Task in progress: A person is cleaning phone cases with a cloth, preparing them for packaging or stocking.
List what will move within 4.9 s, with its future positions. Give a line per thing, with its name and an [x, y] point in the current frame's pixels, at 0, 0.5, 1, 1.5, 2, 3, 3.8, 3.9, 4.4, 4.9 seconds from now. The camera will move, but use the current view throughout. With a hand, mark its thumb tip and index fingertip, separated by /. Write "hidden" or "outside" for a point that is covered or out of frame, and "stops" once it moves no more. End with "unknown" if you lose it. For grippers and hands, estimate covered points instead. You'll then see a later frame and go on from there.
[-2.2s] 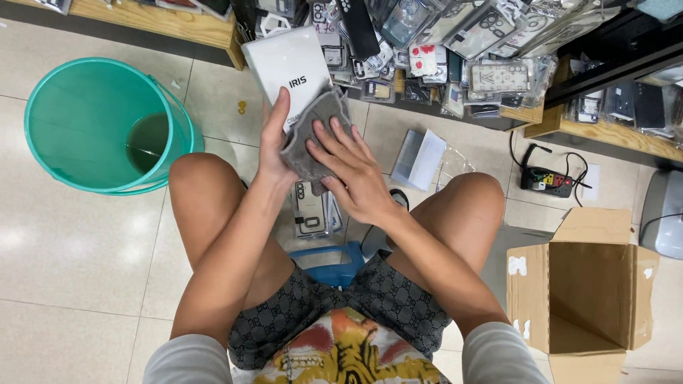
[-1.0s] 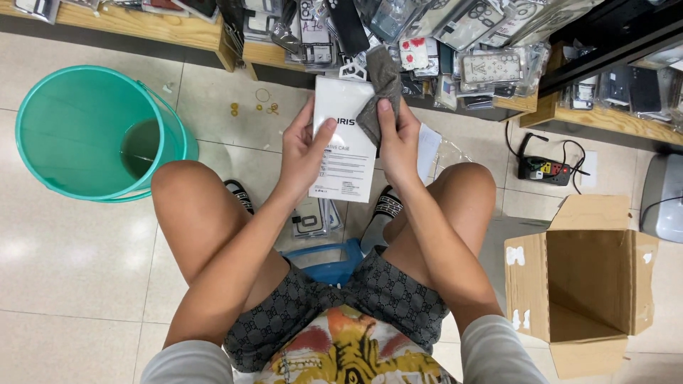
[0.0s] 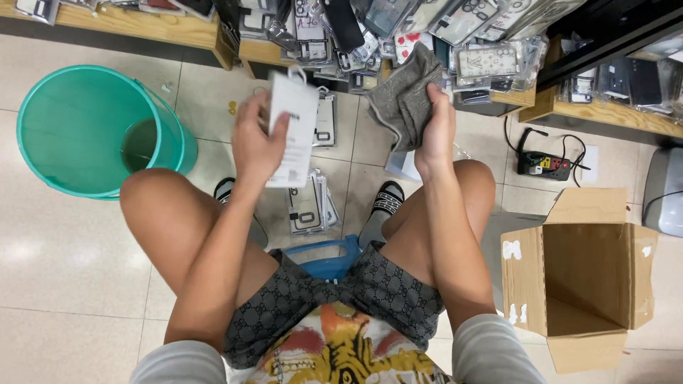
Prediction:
gray cleaning cloth: [404, 96] [406, 88] [480, 83] [497, 81] [480, 68] [356, 126] [339, 138] [347, 133] [383, 97] [375, 113]
packaged white phone case, IRIS box: [291, 130] [303, 200] [308, 210] stops
packaged white phone case, IRIS box: [323, 118] [323, 118] [323, 118] [324, 109] [312, 107] [336, 71] [306, 70] [317, 75] [348, 98] [342, 86]
left hand: [279, 107]/[266, 89] [318, 202]/[312, 181] [332, 171]/[316, 154] [336, 136]/[306, 125] [331, 136]/[293, 130] [339, 81]/[308, 45] [317, 71]/[280, 45] [323, 76]/[280, 46] [360, 108]/[328, 70] [349, 92]/[317, 65]
right hand: [433, 89]/[422, 83] [431, 76]/[423, 80] [506, 90]/[478, 69] [521, 74]/[487, 48] [536, 72]/[491, 39] [369, 105]/[337, 98] [330, 119]/[328, 131] [332, 114]/[333, 125] [385, 77]/[374, 92] [358, 97]/[358, 102]

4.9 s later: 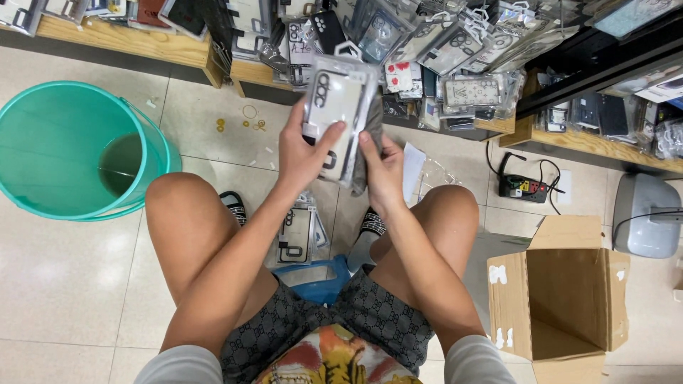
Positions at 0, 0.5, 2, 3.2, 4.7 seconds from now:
gray cleaning cloth: [369, 144] [343, 149] [353, 142] [324, 168] [405, 126]
packaged white phone case, IRIS box: [338, 119] [309, 93] [303, 103] [287, 119] [300, 103]
left hand: [343, 122]/[312, 94] [323, 98]/[296, 87] [300, 104]/[298, 110] [331, 150]/[262, 87] [330, 117]/[272, 74]
right hand: [352, 129]/[352, 133] [336, 134]/[334, 140] [340, 126]/[352, 125] [336, 138]/[319, 149] [443, 111]/[406, 94]

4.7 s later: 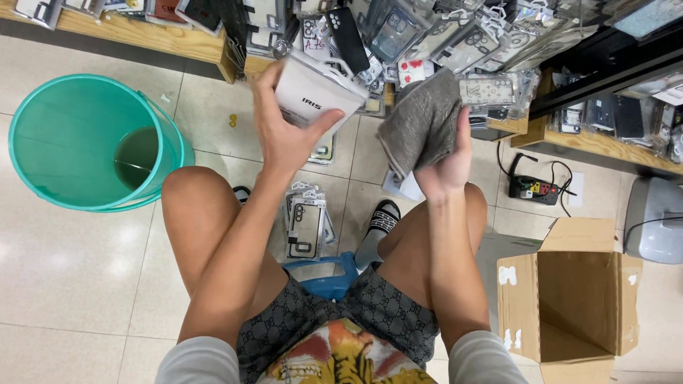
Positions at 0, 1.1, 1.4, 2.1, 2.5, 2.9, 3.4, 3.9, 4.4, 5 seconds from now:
gray cleaning cloth: [422, 123] [320, 151] [393, 112] [380, 125] [382, 126] [385, 139] [395, 133] [424, 134] [384, 173] [393, 167]
packaged white phone case, IRIS box: [318, 98] [313, 104] [364, 152] [358, 146] [370, 158] [367, 166] [377, 168] [368, 139] stops
left hand: [347, 112]/[291, 68] [273, 96]/[331, 81] [356, 124]/[366, 117] [354, 142]/[365, 131] [354, 150]/[368, 141] [350, 158]/[373, 154] [367, 169]/[383, 157] [364, 144]/[369, 135] [344, 151]/[367, 130] [342, 152]/[372, 132]
right hand: [460, 108]/[423, 91] [313, 187]/[308, 143] [382, 122]/[409, 77] [405, 123]/[389, 106] [403, 124]/[391, 113] [395, 135]/[384, 126] [410, 127]/[399, 120] [428, 123]/[439, 105] [369, 151]/[374, 142] [385, 147]/[385, 138]

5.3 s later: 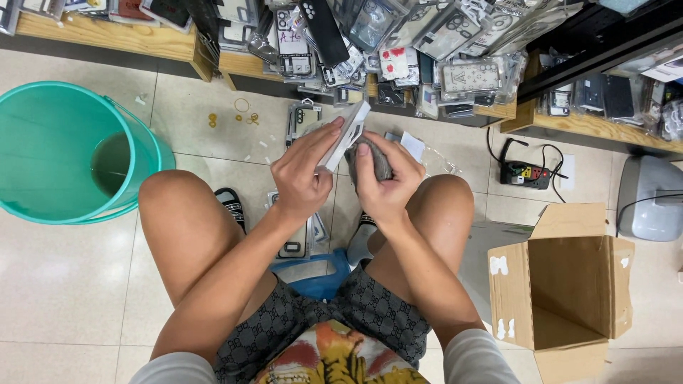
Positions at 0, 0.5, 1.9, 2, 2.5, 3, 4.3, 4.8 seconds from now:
gray cleaning cloth: [370, 160] [359, 169] [349, 164] [363, 160] [368, 151] [372, 147] [350, 178] [356, 143]
packaged white phone case, IRIS box: [344, 137] [344, 134] [314, 150] [315, 148] [336, 162] [336, 164] [330, 145] [332, 165]
left hand: [313, 153]/[343, 129] [321, 144]/[344, 124] [325, 166]/[316, 93] [331, 178]/[321, 99] [354, 206]/[349, 134] [351, 215]/[344, 147] [355, 207]/[349, 131] [305, 159]/[333, 95]
right hand: [360, 143]/[357, 134] [348, 155]/[343, 147] [321, 185]/[330, 139] [341, 163]/[342, 140] [358, 139]/[351, 128] [364, 132]/[358, 125] [341, 174]/[330, 166] [371, 144]/[371, 117]

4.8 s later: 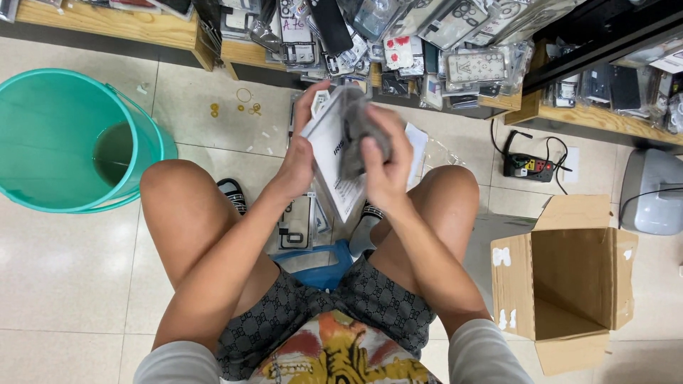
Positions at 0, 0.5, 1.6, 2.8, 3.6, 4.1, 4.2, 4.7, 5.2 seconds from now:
gray cleaning cloth: [361, 133] [342, 96] [323, 166] [428, 135] [468, 99] [471, 88] [464, 88] [440, 82] [371, 120]
packaged white phone case, IRIS box: [337, 155] [333, 165] [237, 135] [298, 211] [297, 220] stops
packaged yellowish phone case with green rim: [306, 119] [306, 119] [306, 119] [306, 119] [306, 119] [306, 121] [305, 122] [319, 131] [318, 92]
left hand: [310, 149]/[337, 84] [296, 114]/[341, 92] [145, 105]/[196, 44] [298, 184]/[289, 167] [301, 151]/[285, 146] [324, 143]/[290, 129] [323, 146]/[288, 126] [323, 146]/[310, 145] [334, 148]/[304, 87]
right hand: [376, 135]/[376, 107] [321, 142]/[318, 95] [312, 162]/[307, 158] [444, 105]/[404, 97] [520, 107]/[482, 76] [521, 95]/[492, 67] [513, 94]/[486, 66] [493, 80]/[464, 60] [405, 80]/[352, 79]

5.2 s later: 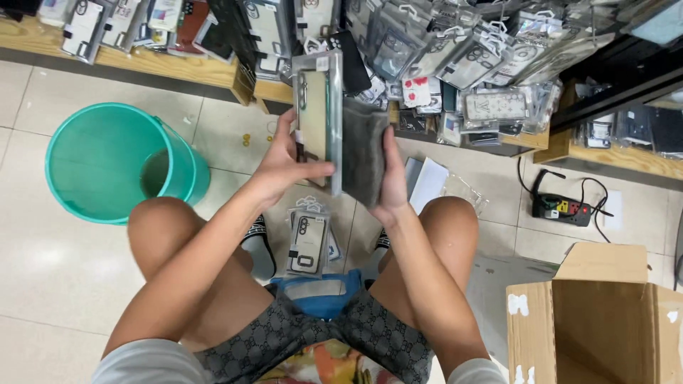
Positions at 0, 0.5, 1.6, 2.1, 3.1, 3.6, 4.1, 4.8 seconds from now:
gray cleaning cloth: [364, 149] [365, 167] [377, 152] [354, 171] [353, 160] [328, 178] [339, 176] [325, 159]
packaged yellowish phone case with green rim: [318, 123] [344, 134] [347, 143] [329, 123] [298, 121] [288, 110] [305, 135] [283, 132]
left hand: [331, 174]/[310, 118] [347, 155]/[311, 106] [357, 165]/[330, 120] [330, 137]/[299, 102] [259, 105]/[299, 89] [320, 152]/[271, 70] [347, 185]/[286, 93] [236, 100]/[251, 77]
right hand: [393, 114]/[349, 112] [377, 138]/[358, 142] [384, 119]/[367, 138] [342, 146]/[348, 146] [351, 139]/[349, 161] [339, 146]/[322, 162] [341, 148]/[336, 159] [338, 154]/[327, 185]

